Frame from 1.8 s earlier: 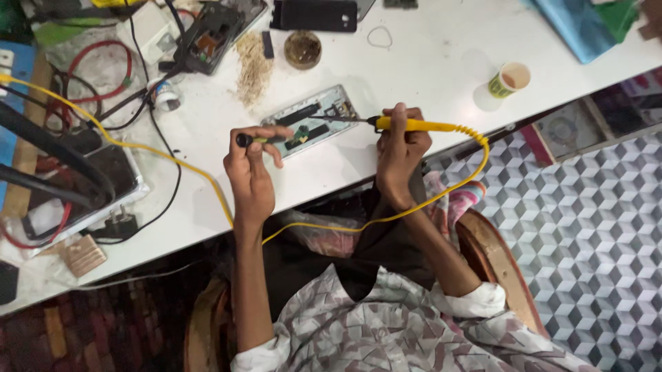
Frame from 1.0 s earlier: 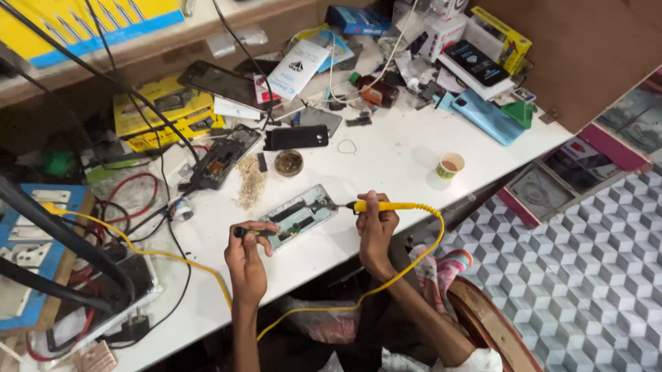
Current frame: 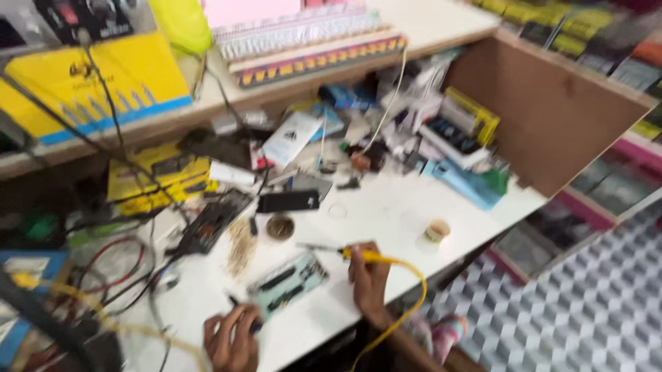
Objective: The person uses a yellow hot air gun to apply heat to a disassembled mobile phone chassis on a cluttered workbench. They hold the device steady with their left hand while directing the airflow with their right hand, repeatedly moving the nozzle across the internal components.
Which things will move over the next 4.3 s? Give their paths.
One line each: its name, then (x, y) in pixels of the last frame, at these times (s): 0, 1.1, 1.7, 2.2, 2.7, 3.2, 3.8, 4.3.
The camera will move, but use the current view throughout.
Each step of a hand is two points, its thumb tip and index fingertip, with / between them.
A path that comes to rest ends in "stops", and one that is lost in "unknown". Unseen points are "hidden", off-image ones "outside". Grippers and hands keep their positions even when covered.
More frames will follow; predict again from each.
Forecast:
yellow soldering iron: (364, 255) (365, 254) (360, 233) (329, 232) (363, 244) (360, 243) (354, 263) (366, 262)
black and green precision screwdriver: (248, 316) (253, 319) (251, 333) (252, 334) (223, 311) (244, 303) stops
left hand: (245, 331)/(252, 310) (247, 321)/(256, 305) (248, 333)/(255, 325) (247, 327)/(255, 324) (224, 310)/(232, 307) (248, 302)/(256, 301) (243, 303)/(250, 301) (247, 300)/(252, 295)
right hand: (357, 249)/(350, 255) (363, 243)/(355, 246) (348, 229)/(346, 223) (317, 238)/(315, 229) (367, 238)/(355, 239) (362, 246)/(354, 235) (346, 261)/(346, 253) (363, 253)/(357, 252)

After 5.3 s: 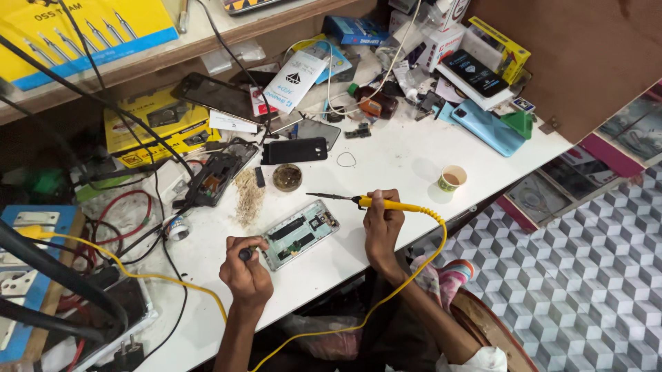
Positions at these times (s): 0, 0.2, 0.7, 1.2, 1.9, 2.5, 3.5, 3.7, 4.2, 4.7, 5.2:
yellow soldering iron: (379, 204) (377, 205) (378, 204) (377, 204) (380, 202) (378, 201) (379, 206) (383, 209) (366, 205) (359, 208) (354, 214)
black and green precision screwdriver: (250, 251) (254, 253) (271, 255) (264, 256) (243, 259) (241, 259) (248, 250) (249, 243) stops
left hand: (252, 245)/(255, 240) (253, 247)/(258, 241) (270, 251)/(275, 244) (264, 252)/(267, 246) (248, 255)/(245, 249) (243, 256)/(247, 254) (248, 245)/(253, 240) (245, 242)/(256, 238) (246, 243)/(256, 239) (249, 244)/(258, 241) (254, 243)/(261, 244)
right hand: (378, 195)/(370, 201) (377, 195)/(369, 202) (383, 190)/(372, 203) (382, 190)/(372, 202) (383, 189)/(374, 201) (383, 192)/(372, 202) (386, 191)/(375, 202) (387, 193)/(380, 205) (367, 191)/(362, 207) (360, 192)/(354, 208) (352, 203)/(347, 220)

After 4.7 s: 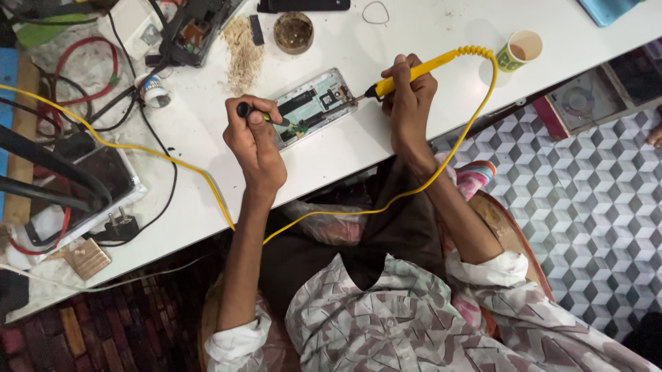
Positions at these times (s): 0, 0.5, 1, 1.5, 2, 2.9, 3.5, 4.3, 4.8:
yellow soldering iron: (398, 80) (392, 87) (425, 52) (369, 27) (379, 24) (417, 70) (401, 73) (402, 76) (388, 77)
left hand: (255, 110)/(265, 108) (262, 109)/(269, 113) (268, 108)/(278, 113) (266, 108)/(279, 111) (266, 107)/(276, 110) (255, 100)/(263, 104) (256, 96)/(266, 104) (258, 99)/(268, 107) (264, 99)/(274, 107)
right hand: (404, 56)/(390, 79) (393, 71)/(381, 95) (435, 34)/(416, 50) (360, 27)/(358, 21) (370, 28)/(368, 18) (430, 49)/(410, 67) (409, 50)/(391, 73) (408, 51)/(392, 75) (372, 60)/(372, 75)

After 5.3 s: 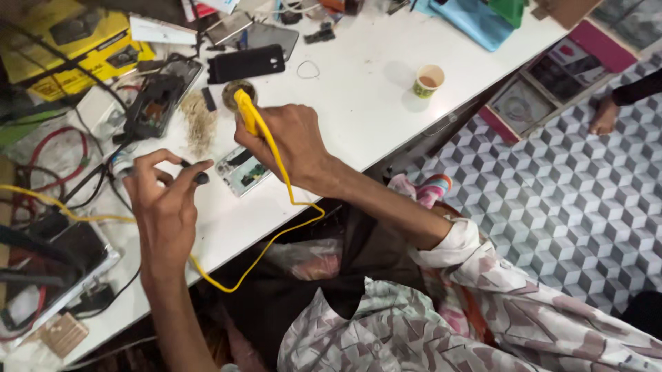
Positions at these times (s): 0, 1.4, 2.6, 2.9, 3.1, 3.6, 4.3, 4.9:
yellow soldering iron: (247, 112) (314, 128) (312, 129) (309, 131) (310, 133) (312, 132) (307, 133) (303, 136)
black and green precision screwdriver: (193, 170) (175, 171) (187, 170) (184, 174) (185, 176) (185, 176) (180, 174) (178, 173)
small green circuit board: (253, 174) (253, 174) (242, 176) (240, 180) stops
left hand: (191, 189)/(205, 165) (170, 168)/(184, 166) (184, 169)/(197, 172) (182, 168)/(194, 171) (183, 169)/(194, 170) (184, 168)/(194, 171) (180, 169)/(191, 170) (177, 169)/(192, 170)
right hand: (237, 128)/(247, 128) (317, 104)/(313, 125) (313, 108)/(311, 128) (312, 109)/(309, 130) (311, 110)/(308, 131) (314, 110)/(311, 129) (310, 111)/(306, 130) (302, 113)/(301, 135)

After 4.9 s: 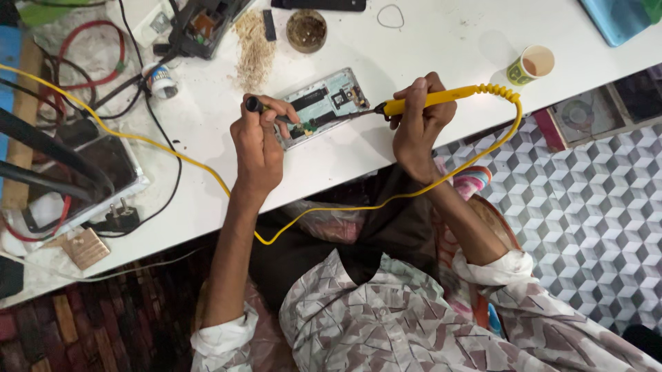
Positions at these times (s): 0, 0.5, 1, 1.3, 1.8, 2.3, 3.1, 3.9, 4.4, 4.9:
yellow soldering iron: (408, 103) (390, 80) (380, 76) (378, 102) (382, 91) (366, 61) (342, 81) (407, 101) (416, 92) (387, 30)
black and green precision screwdriver: (266, 110) (281, 115) (285, 109) (285, 109) (285, 109) (287, 111) (289, 112) (279, 107) (283, 110) (261, 107)
small green circuit board: (303, 128) (308, 126) (310, 123) (310, 126) (310, 124) (305, 124) hidden (312, 124) (312, 112) (310, 108)
left hand: (267, 104)/(280, 110) (281, 104)/(293, 112) (287, 103)/(300, 111) (282, 102)/(298, 112) (288, 108)/(299, 113) (293, 108)/(305, 116) (290, 108)/(301, 112) (273, 101)/(291, 100) (284, 109)/(296, 106) (262, 104)/(273, 98)
right hand: (420, 78)/(403, 102) (372, 61)/(378, 83) (346, 82)/(364, 81) (365, 91)/(373, 97) (373, 81)/(380, 98) (341, 62)/(349, 65) (324, 86)/(332, 90) (412, 91)/(402, 95) (423, 83)/(412, 80) (381, 21)/(375, 24)

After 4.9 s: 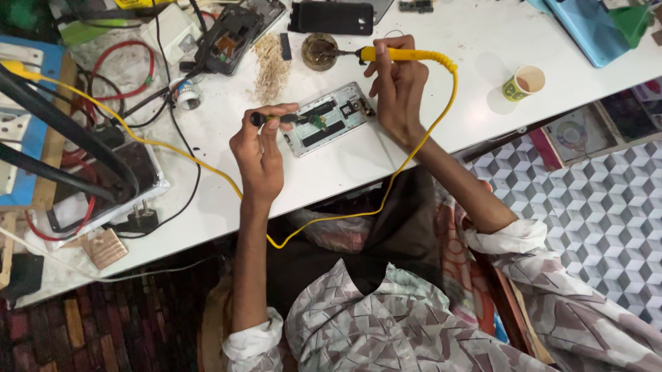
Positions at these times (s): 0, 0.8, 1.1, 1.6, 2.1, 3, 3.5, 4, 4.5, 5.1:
yellow soldering iron: (385, 54) (405, 112) (406, 116) (416, 107) (412, 108) (414, 110) (408, 116) (383, 102) (419, 112) (411, 115)
small green circuit board: (317, 120) (316, 126) (317, 127) (315, 128) (313, 128) (312, 131) stops
left hand: (273, 116)/(283, 111) (279, 123)/(289, 118) (278, 121)/(288, 120) (280, 121)/(291, 121) (278, 121)/(292, 122) (277, 122)/(291, 123) (275, 121)/(290, 122) (278, 124)/(291, 125) (275, 122)/(289, 119) (268, 119)/(282, 117)
right hand: (380, 45)/(374, 49) (419, 93)/(405, 110) (420, 100)/(407, 115) (432, 91)/(415, 104) (429, 91)/(413, 107) (429, 92)/(413, 108) (423, 96)/(407, 113) (395, 82)/(386, 104) (440, 92)/(425, 106) (430, 96)/(415, 109)

